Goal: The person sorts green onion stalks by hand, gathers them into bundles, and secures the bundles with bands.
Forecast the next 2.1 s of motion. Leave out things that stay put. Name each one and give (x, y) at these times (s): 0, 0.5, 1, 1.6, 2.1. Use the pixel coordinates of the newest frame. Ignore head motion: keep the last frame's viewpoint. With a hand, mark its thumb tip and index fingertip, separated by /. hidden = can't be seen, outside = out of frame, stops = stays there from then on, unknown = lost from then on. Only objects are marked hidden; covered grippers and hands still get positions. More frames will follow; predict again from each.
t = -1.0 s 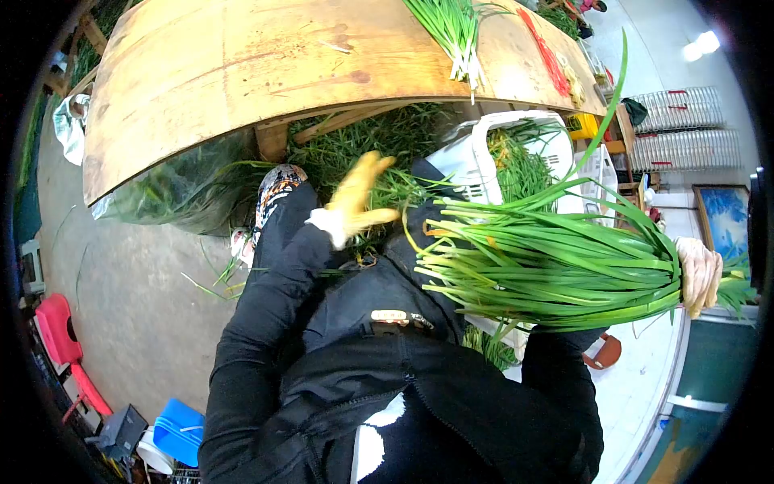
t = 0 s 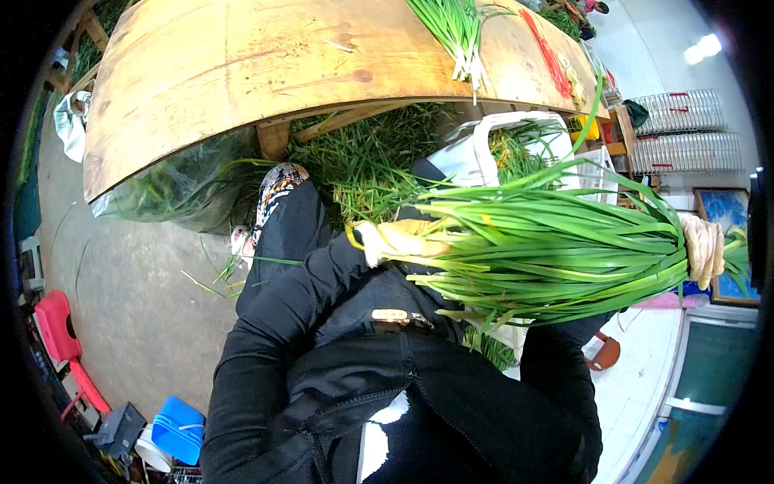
large bunch of green onions: (574, 252) (561, 246) (574, 252) (618, 168) (535, 97)
left hand: (442, 242)/(455, 237) (436, 208)/(447, 217) (333, 188)/(339, 190) (583, 225)/(577, 15) (589, 38)/(586, 36)
right hand: (710, 284)/(698, 291) (711, 282)/(699, 288) (722, 268)/(710, 280) (667, 98)/(655, 87) outside

